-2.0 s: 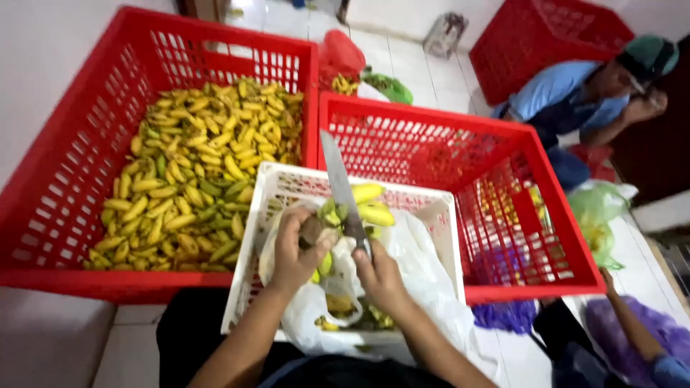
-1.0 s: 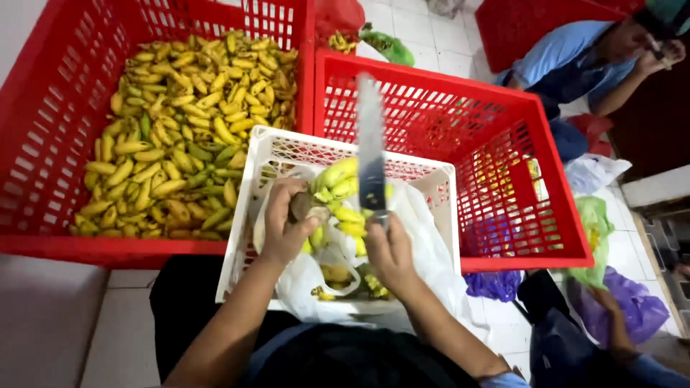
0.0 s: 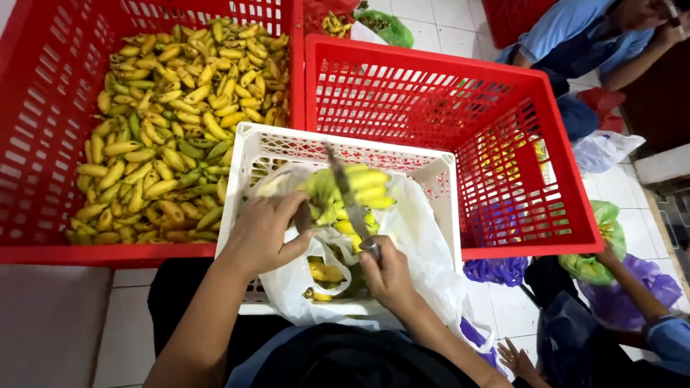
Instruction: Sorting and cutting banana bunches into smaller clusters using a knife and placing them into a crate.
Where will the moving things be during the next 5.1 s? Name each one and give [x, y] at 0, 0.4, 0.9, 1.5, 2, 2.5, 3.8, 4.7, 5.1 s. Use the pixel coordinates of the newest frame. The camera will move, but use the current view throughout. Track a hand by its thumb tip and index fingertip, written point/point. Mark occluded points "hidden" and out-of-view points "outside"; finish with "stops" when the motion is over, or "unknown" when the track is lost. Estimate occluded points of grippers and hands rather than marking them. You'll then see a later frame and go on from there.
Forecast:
large kitchen knife: [349, 199] [315, 207] [320, 186] [316, 172] [328, 191] [309, 191] [358, 165] [300, 206] [291, 199]
banana bunch with thick stalk: [329, 197] [321, 215] [318, 201] [308, 189] [324, 194] [321, 202] [310, 205] [296, 212] [293, 209]
left hand: [312, 233]/[309, 198] [313, 239]/[295, 203] [321, 221]/[297, 197] [314, 215]/[291, 192] [318, 225]/[301, 196] [312, 232]/[294, 199] [308, 239]/[293, 204] [293, 237]/[274, 198] [287, 234]/[269, 198]
right hand: [365, 253]/[364, 248] [339, 255]/[348, 244] [346, 243]/[354, 233] [345, 235]/[349, 233] [353, 240]/[360, 231] [338, 238]/[350, 233] [367, 236]/[359, 239] [333, 257]/[339, 249] [322, 249]/[333, 246]

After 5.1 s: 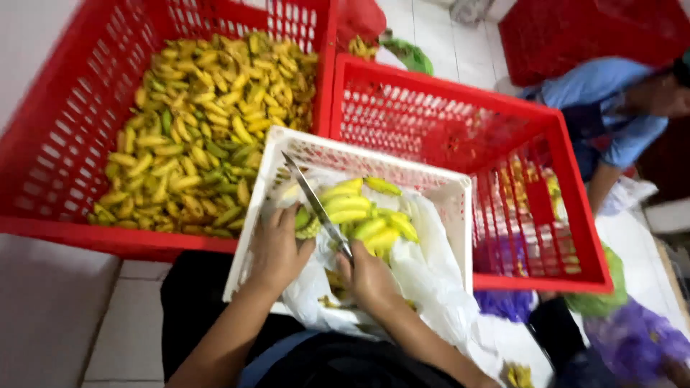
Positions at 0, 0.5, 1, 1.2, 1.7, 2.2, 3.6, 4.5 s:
large kitchen knife: [317, 205] [318, 207] [432, 238] [323, 203] [314, 212] hidden [393, 179] [297, 234]
banana bunch with thick stalk: [320, 213] [320, 212] [319, 214] [309, 223] [308, 222] [301, 239] [280, 251] [274, 242]
pair of cut yellow bananas: hidden hidden hidden hidden [335, 207] [317, 221] stops
left hand: [312, 236]/[299, 200] [312, 232]/[299, 201] [311, 233]/[299, 204] [312, 237]/[298, 209] [310, 235]/[295, 209] [307, 252]/[289, 233] [289, 266]/[272, 243] [278, 257]/[263, 232]
right hand: [342, 255]/[351, 254] [345, 254]/[353, 261] [348, 252]/[355, 250] [340, 257]/[348, 257] [343, 262]/[348, 261] [342, 263]/[348, 259] [384, 250]/[382, 247] [329, 273]/[338, 270]

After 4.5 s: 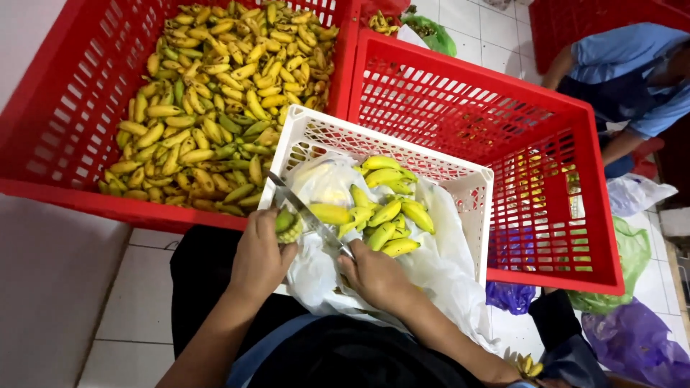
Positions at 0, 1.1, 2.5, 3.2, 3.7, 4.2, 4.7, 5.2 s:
large kitchen knife: [310, 217] [491, 201] [466, 198] stops
banana bunch with thick stalk: [287, 224] hidden hidden [271, 263] stops
pair of cut yellow bananas: [331, 213] [381, 209] hidden hidden hidden hidden hidden hidden
handful of yellow-green bananas: [390, 239] [390, 239] [406, 231] hidden hidden hidden hidden hidden
handful of cut bananas: hidden hidden hidden [376, 241] [394, 240] [333, 169] hidden hidden
left hand: [290, 239]/[276, 213] [350, 227]/[359, 205] [391, 237]/[397, 213] [357, 183]/[355, 170] [377, 241]/[387, 227] [312, 190]/[321, 171] [400, 209]/[412, 186] [406, 221]/[419, 208]
right hand: [342, 259]/[351, 256] [479, 257]/[464, 256] [455, 248]/[446, 252] [459, 248]/[451, 251] stops

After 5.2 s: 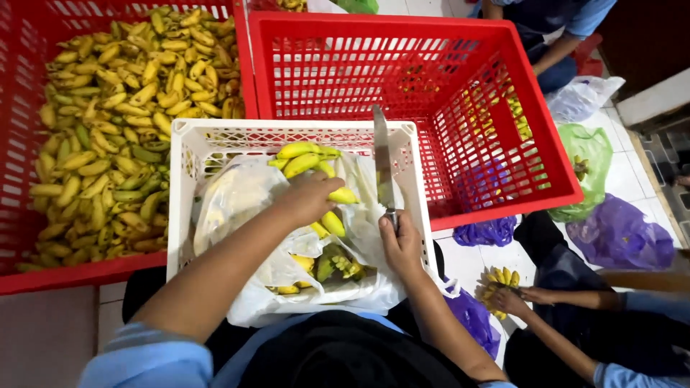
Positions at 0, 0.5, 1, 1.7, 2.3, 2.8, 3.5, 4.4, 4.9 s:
large kitchen knife: [384, 164] [380, 165] [387, 166] [377, 166] [376, 166] [382, 164] [379, 166] [365, 174] [366, 172]
yellow-green banana cluster: [302, 157] [302, 157] [315, 158] [324, 160] hidden hidden hidden hidden hidden
two small greenish bananas: hidden hidden hidden hidden [315, 164] [344, 168] [329, 168] hidden hidden
two loose yellow-green bananas: [328, 224] [328, 224] [328, 224] [328, 224] [328, 224] [328, 224] [328, 224] [338, 234] [339, 238]
left hand: [331, 204]/[342, 186] [115, 173]/[69, 138] [312, 180]/[295, 147] [309, 174]/[305, 147] [134, 174]/[81, 147] [336, 169]/[348, 155] [325, 173]/[326, 165] [329, 224]/[335, 221] [330, 232]/[335, 230]
right hand: [387, 217]/[385, 220] [381, 219]/[383, 224] [388, 218]/[386, 222] [381, 219]/[381, 223] [377, 219]/[380, 223] [382, 218]/[385, 221] [379, 220]/[382, 222] [360, 233]/[376, 224] [361, 232]/[376, 224]

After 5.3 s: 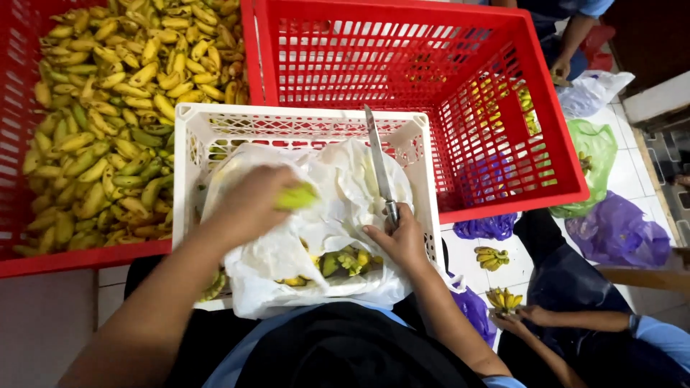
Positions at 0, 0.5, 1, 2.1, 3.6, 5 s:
large kitchen knife: [379, 164] [363, 174] [427, 81] [456, 95] [456, 177] [446, 191]
banana bunch with thick stalk: [213, 285] [213, 285] hidden [150, 296] hidden hidden
white plastic bag of bananas: [313, 232] [313, 232] [323, 221] [314, 229] [309, 215] [317, 224]
left hand: [286, 214]/[293, 190] [144, 203]/[96, 162] [264, 227]/[258, 221] [182, 326]/[154, 278] [379, 265]/[383, 225] [199, 254]/[223, 242]
right hand: [368, 230]/[387, 215] [365, 231]/[377, 219] [417, 162]/[430, 153] [427, 168]/[437, 174] [432, 234]/[437, 233] [420, 238]/[426, 239]

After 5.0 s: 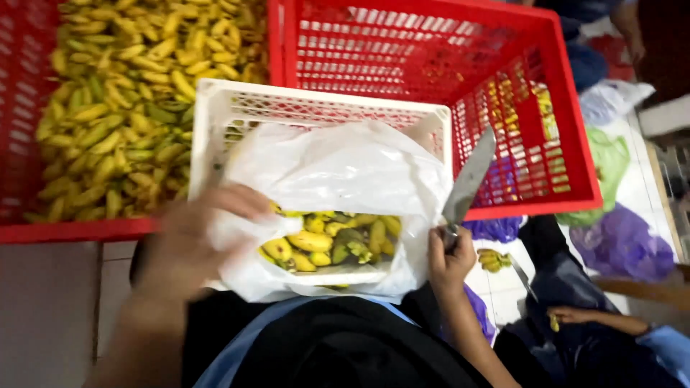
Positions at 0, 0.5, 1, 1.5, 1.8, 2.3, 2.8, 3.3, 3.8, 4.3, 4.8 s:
large kitchen knife: [468, 185] [477, 200] [471, 203] [470, 199] [465, 190] [452, 187] [462, 200] [469, 200] [500, 164] [469, 160] [505, 166]
white plastic bag of bananas: [332, 210] [331, 204] [333, 204] [327, 211] [333, 213] [333, 211] [332, 200] [338, 195] [339, 207] [331, 208] [339, 207]
handful of ripe yellow bananas: hidden hidden [401, 236] [395, 237] [271, 253] [54, 159] hidden hidden hidden hidden hidden
spotted yellow banana bunch: [379, 232] [379, 232] [379, 232] [379, 232] [379, 232] [379, 232] [379, 232] [379, 232] [387, 214] [409, 236] [406, 271]
left hand: [234, 225]/[253, 217] [422, 247]/[420, 232] [410, 253]/[411, 232] [398, 258]/[399, 225] [248, 267]/[280, 236] [87, 156]/[55, 129] [398, 202]/[391, 205] [416, 207]/[414, 208] [337, 206]/[344, 204] [396, 246]/[414, 239] [364, 243]/[380, 216]
right hand: [437, 231]/[443, 232] [442, 239]/[448, 237] [442, 238]/[448, 237] [439, 237]/[445, 235] [439, 235]/[446, 239] [433, 231]/[440, 240] [438, 235]/[444, 232] [445, 231]/[452, 230] [455, 218]/[457, 217] [427, 221]/[449, 214] [450, 217]/[462, 215]

